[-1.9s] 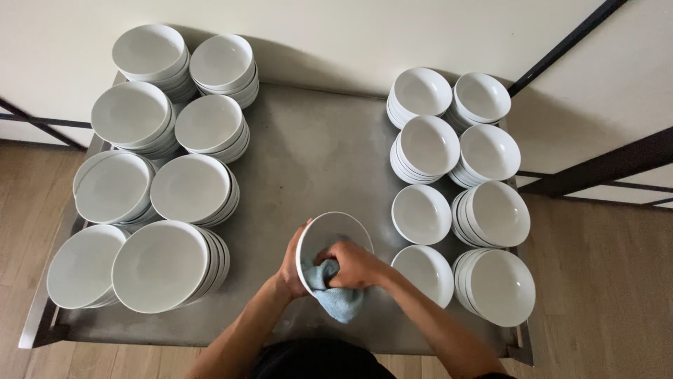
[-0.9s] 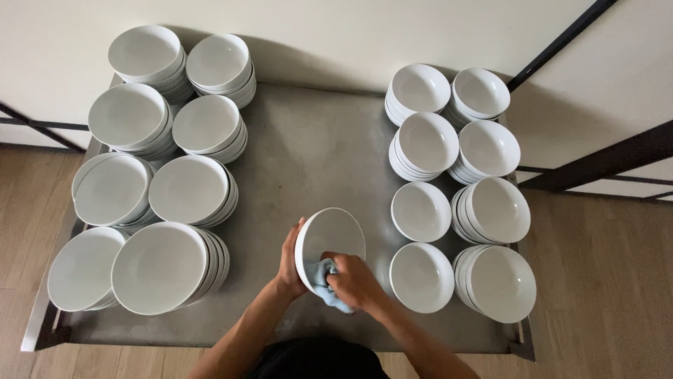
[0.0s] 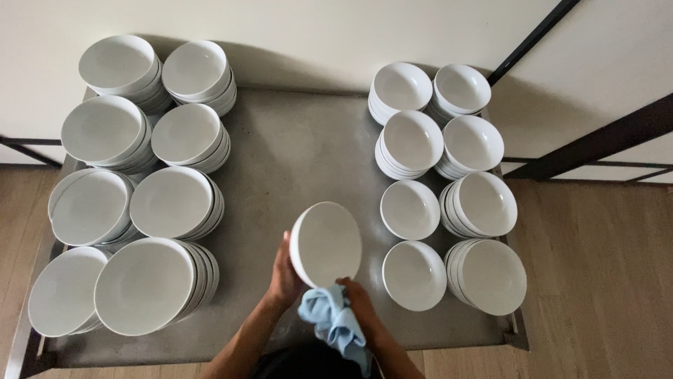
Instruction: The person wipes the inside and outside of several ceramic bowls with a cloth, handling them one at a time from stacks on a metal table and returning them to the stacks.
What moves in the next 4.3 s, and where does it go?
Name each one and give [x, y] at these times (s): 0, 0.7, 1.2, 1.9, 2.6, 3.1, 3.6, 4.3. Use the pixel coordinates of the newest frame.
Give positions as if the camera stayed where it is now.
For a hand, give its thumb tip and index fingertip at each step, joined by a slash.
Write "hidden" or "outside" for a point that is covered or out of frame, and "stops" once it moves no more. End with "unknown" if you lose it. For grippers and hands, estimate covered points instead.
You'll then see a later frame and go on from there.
white ceramic bowl: [326, 245] [421, 205] [417, 211] [415, 216] stops
light blue cloth: [334, 319] [389, 255] [386, 250] [377, 261] [322, 243] [333, 255] [324, 253] [313, 235]
left hand: [284, 236]/[319, 229] [314, 306]/[320, 308] [309, 298]/[315, 301] [309, 295]/[317, 297] [300, 238]/[277, 204] [296, 252]/[304, 238] [274, 244]/[296, 247] [261, 265]/[241, 214]
right hand: [340, 279]/[342, 295] [412, 234]/[402, 238] [396, 233]/[393, 234] [356, 240]/[360, 225] [372, 238]/[361, 238] [344, 249]/[343, 235] [407, 201]/[374, 206] [370, 260]/[387, 197]

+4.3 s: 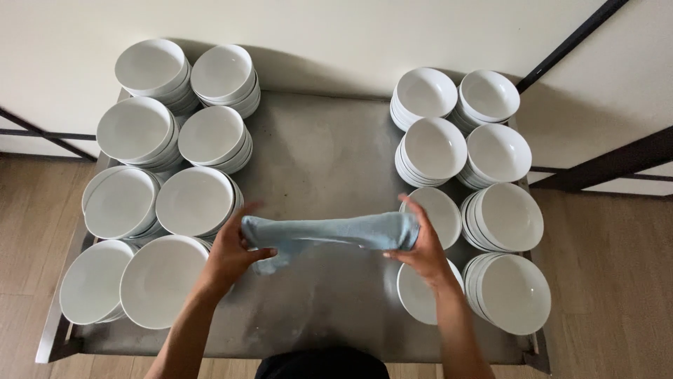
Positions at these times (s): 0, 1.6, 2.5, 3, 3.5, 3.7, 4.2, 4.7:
light blue cloth: [328, 232] [330, 238] [331, 260] [335, 262] [328, 241] [331, 242] [332, 247] [322, 255]
left hand: [276, 258]/[259, 208] [286, 240]/[294, 224] [299, 258]/[308, 263] [288, 255]/[304, 268] [306, 254]/[304, 224] [327, 261]/[321, 238] [320, 254]/[311, 241] [310, 254]/[306, 252]
right hand: [383, 259]/[403, 198] [339, 240]/[335, 225] [368, 271]/[366, 267] [401, 234]/[365, 212] [345, 236]/[343, 217] [334, 250]/[340, 222] [347, 252]/[336, 232] [312, 280]/[319, 241]

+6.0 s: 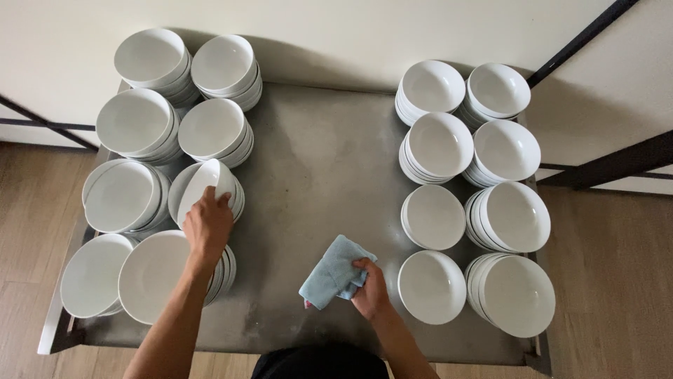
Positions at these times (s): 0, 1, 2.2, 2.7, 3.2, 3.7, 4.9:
light blue cloth: [335, 272] [381, 259] [322, 240] [348, 265] [342, 200] [322, 273] [366, 221]
white ceramic bowl: [202, 192] [334, 255] [333, 250] [323, 247] [325, 250] [323, 250] [332, 254]
left hand: [223, 196]/[217, 200] [320, 234]/[307, 207] [286, 222]/[321, 245] [289, 205]/[326, 230] [288, 214]/[329, 221] [298, 208]/[330, 244] [298, 214]/[340, 232]
right hand: [356, 263]/[353, 255] [357, 260]/[371, 251] [315, 251]/[320, 228] [354, 283]/[346, 270] [330, 237]/[323, 234] [318, 279]/[311, 263] [350, 243]/[354, 250]

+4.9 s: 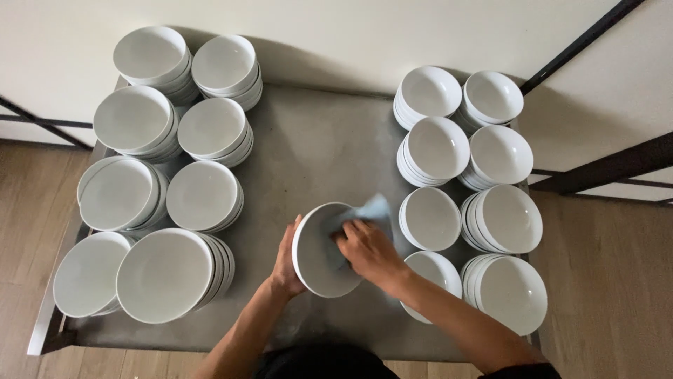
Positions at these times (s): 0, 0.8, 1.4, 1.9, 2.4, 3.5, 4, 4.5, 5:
light blue cloth: [361, 219] [329, 234] [343, 207] [343, 263] [328, 237] [343, 263] [334, 263] [385, 206] [362, 216]
left hand: [293, 211]/[335, 229] [293, 208]/[332, 223] [295, 212]/[334, 221] [300, 219]/[333, 228] [295, 210]/[328, 240] [298, 225]/[330, 233] [305, 223]/[332, 236] [291, 214]/[335, 223] [303, 222]/[342, 231]
right hand: [345, 241]/[348, 247] [344, 215]/[346, 222] [329, 244]/[328, 243] [344, 277]/[331, 265] [339, 221]/[341, 223] [343, 282]/[332, 267] [326, 235]/[325, 243] [390, 209]/[411, 207] [351, 244]/[353, 248]

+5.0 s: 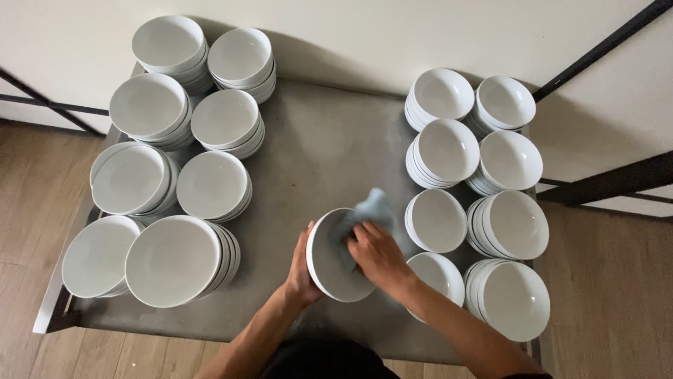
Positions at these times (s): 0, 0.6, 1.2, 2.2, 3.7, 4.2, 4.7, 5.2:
light blue cloth: [367, 216] [338, 281] [387, 226] [333, 273] [347, 270] [373, 262] [370, 210] [354, 208]
white ceramic bowl: [343, 255] [336, 254] [339, 255] [342, 252] [325, 238] [337, 241] [349, 265] [342, 253]
left hand: [308, 219]/[347, 230] [306, 214]/[337, 244] [307, 214]/[348, 237] [310, 228]/[339, 247] [292, 213]/[331, 220] [294, 220]/[345, 223] [327, 278]/[327, 270] [329, 246]/[315, 271]
right hand: [355, 243]/[356, 247] [321, 265]/[327, 271] [380, 235]/[389, 225] [334, 247]/[334, 251] [373, 255]/[369, 240] [369, 266]/[363, 246] [377, 222]/[380, 225] [356, 214]/[350, 217]

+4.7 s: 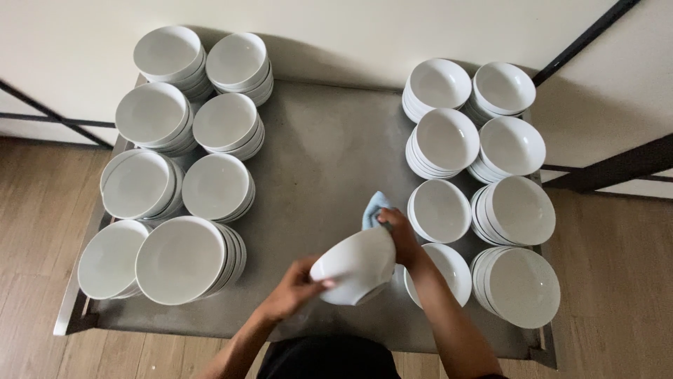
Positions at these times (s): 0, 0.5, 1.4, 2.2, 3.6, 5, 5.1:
light blue cloth: [374, 211] [358, 209] [371, 263] [337, 287] [374, 259] [368, 209] [363, 214]
white ceramic bowl: [354, 266] [346, 255] [320, 241] [328, 237] [326, 240] [354, 259] [347, 256]
left hand: [331, 279]/[331, 271] [332, 247]/[320, 273] [279, 226]/[307, 223] [291, 224]/[319, 228] [288, 224]/[310, 220] [336, 261]/[322, 288] [335, 256]/[324, 285]
right hand: [382, 222]/[385, 225] [359, 215]/[354, 219] [363, 278]/[362, 271] [332, 297]/[328, 282] [366, 274]/[371, 262] [371, 213]/[365, 213] [362, 223]/[357, 207]

